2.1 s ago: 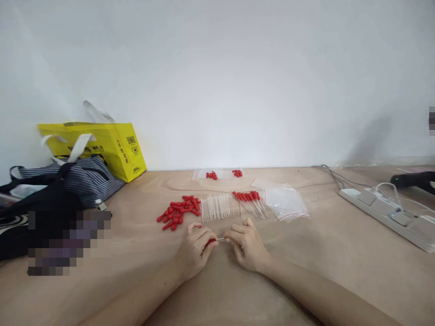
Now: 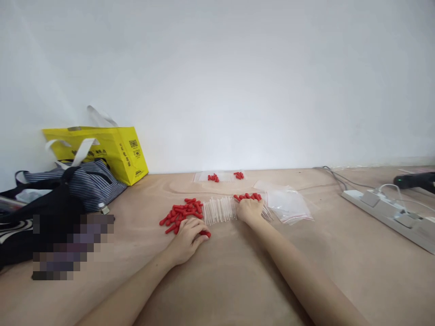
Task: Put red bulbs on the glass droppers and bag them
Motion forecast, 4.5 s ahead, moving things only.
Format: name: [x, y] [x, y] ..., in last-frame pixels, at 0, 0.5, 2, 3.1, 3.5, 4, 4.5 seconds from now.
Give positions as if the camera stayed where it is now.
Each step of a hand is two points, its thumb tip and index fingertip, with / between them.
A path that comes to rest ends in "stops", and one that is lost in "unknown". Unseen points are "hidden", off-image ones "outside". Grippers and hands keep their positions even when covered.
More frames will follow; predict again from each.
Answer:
red rubber bulb: [205, 234] [205, 229] [205, 237] [211, 236] [213, 241] [214, 240] [238, 200]
glass dropper tube: hidden hidden [240, 218] [226, 236] [226, 240] [226, 239] [248, 207]
left hand: [207, 235]/[209, 236] [206, 232]/[209, 230] [207, 237]/[211, 234] [215, 237]/[217, 239] [217, 241]/[219, 244] [218, 241]/[220, 244] [205, 229]/[206, 214]
right hand: [239, 205]/[240, 207] [246, 203]/[243, 205] [242, 218]/[238, 221] [239, 240]/[226, 239] [236, 241]/[228, 244] [233, 239]/[226, 244] [252, 211]/[249, 207]

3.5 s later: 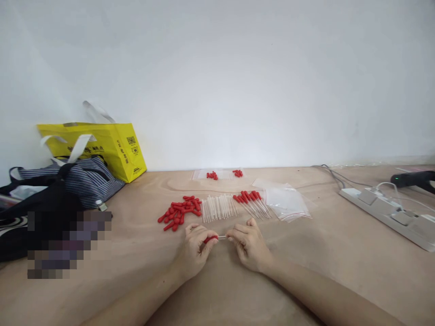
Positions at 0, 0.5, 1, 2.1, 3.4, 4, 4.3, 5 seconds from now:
red rubber bulb: [211, 238] [212, 238] [236, 198] hidden hidden hidden hidden hidden
glass dropper tube: [224, 237] [224, 237] [246, 205] hidden hidden hidden hidden hidden
glass dropper tube: hidden hidden hidden hidden [236, 224] [225, 232] [225, 234] [226, 240]
left hand: [215, 238]/[217, 241] [216, 238]/[218, 241] [203, 226]/[204, 211] [182, 224]/[179, 221] [211, 236]/[217, 237] [215, 230]/[216, 232] [215, 233]/[216, 236] [217, 240]/[219, 248]
right hand: [234, 239]/[226, 241] [231, 236]/[224, 241] [250, 209]/[247, 205] [235, 200]/[238, 204] [244, 227]/[236, 227] [232, 235]/[227, 239] [233, 237]/[227, 241] [234, 241]/[230, 246]

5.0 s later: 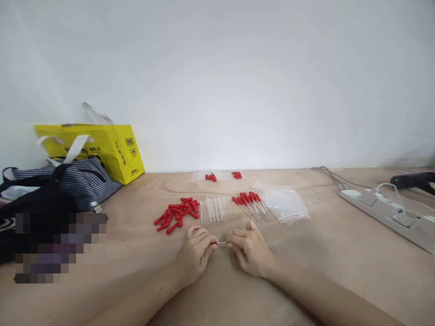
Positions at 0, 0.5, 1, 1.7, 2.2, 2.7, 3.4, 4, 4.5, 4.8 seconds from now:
red rubber bulb: [213, 244] [210, 235] [211, 242] [213, 243] [227, 209] [236, 200] hidden hidden hidden hidden
glass dropper tube: [224, 244] [224, 237] [225, 241] [224, 242] [237, 217] hidden hidden hidden hidden hidden
glass dropper tube: hidden hidden hidden hidden hidden hidden hidden [240, 211] [229, 230] [226, 231]
left hand: [215, 243]/[217, 251] [215, 237]/[215, 236] [215, 245]/[217, 249] [216, 242]/[220, 246] [206, 228]/[204, 212] [191, 221]/[191, 214] [194, 217]/[195, 216] [202, 236]/[209, 236] [213, 240]/[214, 239] [212, 233]/[213, 234]
right hand: [233, 244]/[228, 249] [232, 238]/[225, 242] [232, 243]/[227, 248] [228, 242]/[221, 247] [240, 220]/[233, 216] [242, 204]/[245, 208] [236, 206]/[237, 207] [241, 211]/[241, 216] [240, 235]/[228, 230] [234, 236]/[227, 237]

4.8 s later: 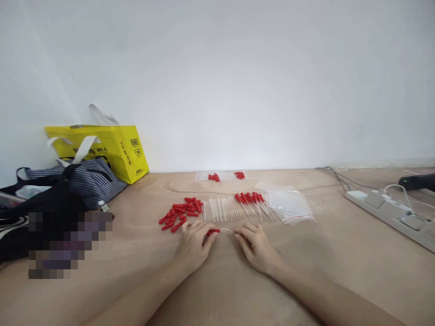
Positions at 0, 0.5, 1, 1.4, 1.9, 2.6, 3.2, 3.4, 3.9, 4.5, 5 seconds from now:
red rubber bulb: [213, 232] [212, 232] [215, 240] [216, 242] [218, 236] [243, 197] hidden hidden hidden hidden hidden
glass dropper tube: [230, 231] [226, 235] [229, 240] [228, 242] [228, 238] [249, 205] hidden hidden hidden hidden hidden
red rubber bulb: hidden hidden hidden hidden hidden hidden hidden [200, 216] [213, 229] [211, 230] [214, 237]
glass dropper tube: hidden hidden hidden hidden hidden hidden hidden hidden [234, 228] [225, 233] [228, 237]
left hand: [216, 233]/[217, 234] [216, 231]/[218, 232] [219, 241]/[220, 245] [221, 242]/[222, 247] [219, 237]/[223, 239] [193, 218]/[194, 214] [191, 213]/[195, 214] [200, 218]/[202, 217] [214, 230]/[219, 230] [215, 229]/[217, 231] [218, 238]/[220, 241]
right hand: [238, 236]/[231, 236] [233, 241]/[225, 244] [240, 244]/[231, 245] [237, 244]/[229, 247] [233, 243]/[228, 245] [254, 202]/[252, 203] [238, 204]/[239, 206] [237, 202]/[239, 205] [245, 236]/[233, 231] [233, 241]/[226, 238] [246, 244]/[227, 236]

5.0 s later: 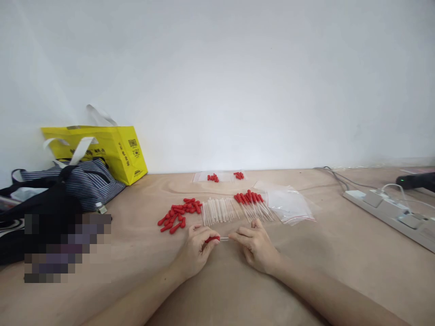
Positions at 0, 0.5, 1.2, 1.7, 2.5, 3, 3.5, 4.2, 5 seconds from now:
red rubber bulb: [213, 238] [214, 242] [221, 217] [239, 198] hidden hidden hidden hidden hidden
glass dropper tube: [227, 238] [227, 240] [234, 226] [245, 207] hidden hidden hidden hidden hidden
red rubber bulb: hidden hidden hidden hidden hidden [193, 219] [213, 231] [215, 241] [215, 239]
glass dropper tube: hidden hidden hidden hidden hidden [238, 213] [228, 233] [228, 240] [226, 239]
left hand: [217, 239]/[219, 242] [219, 242]/[220, 247] [210, 228]/[212, 218] [200, 223]/[194, 216] [187, 220]/[181, 218] [192, 221]/[194, 215] [213, 233]/[217, 233] [218, 241]/[220, 246] [217, 239]/[219, 241]
right hand: [245, 244]/[226, 237] [242, 248]/[227, 246] [239, 228]/[234, 229] [251, 202]/[250, 206] [237, 206]/[237, 208] [240, 213]/[238, 216] [239, 239]/[227, 233] [244, 245]/[232, 245] [232, 242]/[227, 242]

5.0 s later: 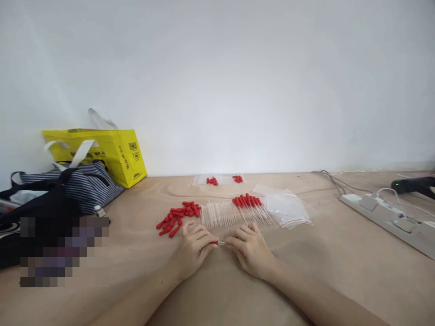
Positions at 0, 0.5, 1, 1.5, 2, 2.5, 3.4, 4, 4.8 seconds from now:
red rubber bulb: [213, 243] [236, 202] [236, 201] hidden hidden hidden hidden hidden hidden
glass dropper tube: [224, 243] [244, 213] [241, 210] hidden hidden hidden hidden hidden hidden
red rubber bulb: hidden hidden hidden hidden hidden hidden [209, 235] [206, 240] [209, 244]
glass dropper tube: hidden hidden hidden hidden hidden hidden [227, 236] [222, 241] [221, 244]
left hand: [216, 242]/[218, 245] [204, 231]/[208, 224] [203, 231]/[205, 227] [189, 218]/[185, 216] [191, 217]/[199, 211] [195, 216]/[199, 214] [210, 238]/[207, 236] [212, 239]/[213, 242] [213, 244]/[215, 248]
right hand: [231, 246]/[226, 245] [250, 208]/[248, 206] [242, 208]/[242, 207] [236, 207]/[237, 210] [234, 206]/[236, 207] [238, 217]/[239, 220] [233, 239]/[229, 242] [233, 244]/[226, 248] [230, 244]/[222, 248]

